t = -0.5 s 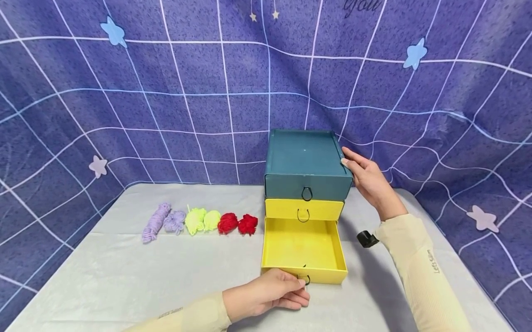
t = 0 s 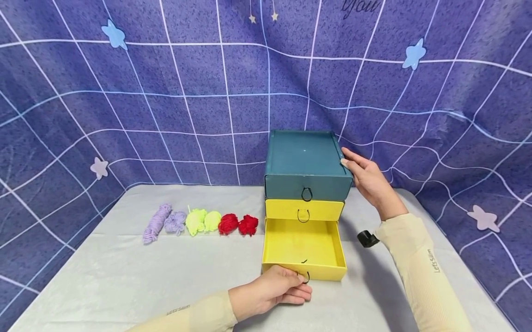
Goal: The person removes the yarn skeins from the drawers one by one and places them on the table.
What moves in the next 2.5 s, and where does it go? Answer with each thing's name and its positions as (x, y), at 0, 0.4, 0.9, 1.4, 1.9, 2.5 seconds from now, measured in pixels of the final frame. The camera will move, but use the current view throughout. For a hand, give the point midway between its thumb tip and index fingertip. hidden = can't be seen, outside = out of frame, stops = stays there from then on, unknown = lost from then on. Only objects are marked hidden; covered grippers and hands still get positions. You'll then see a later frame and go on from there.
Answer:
yellow drawer with black loop handle: (303, 250) (304, 246) (302, 239) (302, 233) (302, 229) (301, 228)
left hand: (302, 283) (302, 275) (300, 257) (301, 246) (300, 238) (299, 236)

